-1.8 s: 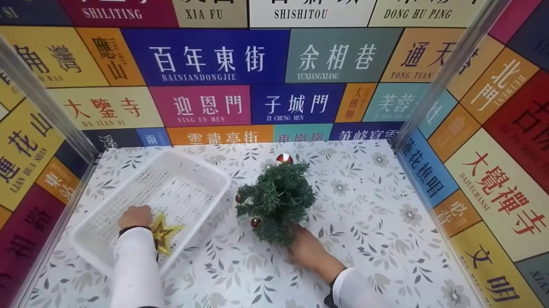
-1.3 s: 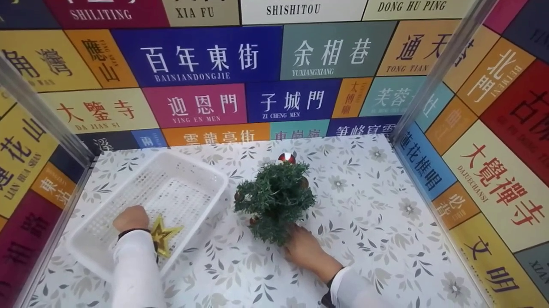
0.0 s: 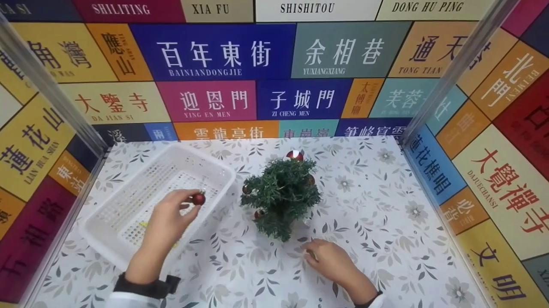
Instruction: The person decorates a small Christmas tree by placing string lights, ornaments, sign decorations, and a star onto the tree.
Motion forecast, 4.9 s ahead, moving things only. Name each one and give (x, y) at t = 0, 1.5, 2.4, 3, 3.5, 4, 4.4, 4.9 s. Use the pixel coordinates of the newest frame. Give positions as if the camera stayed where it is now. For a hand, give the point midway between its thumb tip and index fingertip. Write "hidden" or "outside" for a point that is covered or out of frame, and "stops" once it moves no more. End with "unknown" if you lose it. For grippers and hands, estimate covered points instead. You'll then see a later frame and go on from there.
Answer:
red ball ornament: (198, 198) (277, 253) (280, 252) (294, 247) (294, 241) (295, 227) (298, 225) hidden
left hand: (205, 196) (283, 249) (286, 248) (294, 233) (300, 233) (301, 215) stops
right hand: (307, 247) (289, 234) (297, 226) (300, 230) (305, 231) (311, 213) (310, 211) (308, 215)

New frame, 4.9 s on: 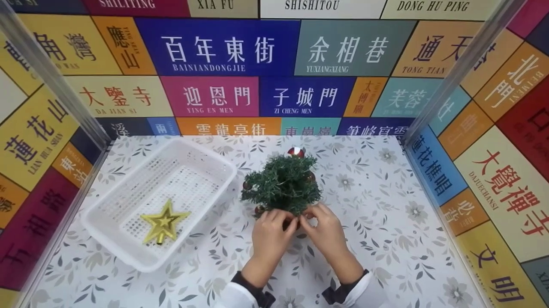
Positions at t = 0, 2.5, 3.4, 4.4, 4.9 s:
gold star tree topper: (164, 222) (161, 205) (249, 145) (284, 142) (283, 146)
left hand: (299, 213) (158, 219) (245, 158) (278, 152) (278, 155)
right hand: (307, 211) (346, 200) (319, 153) (300, 150) (298, 152)

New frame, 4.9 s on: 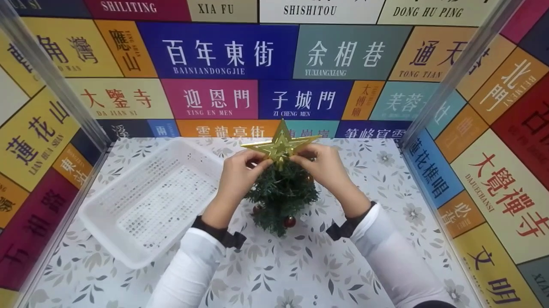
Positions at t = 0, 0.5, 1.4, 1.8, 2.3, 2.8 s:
gold star tree topper: (280, 146) (276, 155) (273, 161) (270, 163) (293, 140) (296, 145)
left hand: (276, 156) (272, 159) (273, 162) (271, 164) (287, 150) (290, 153)
right hand: (296, 153) (293, 158) (291, 158) (293, 159) (311, 150) (312, 157)

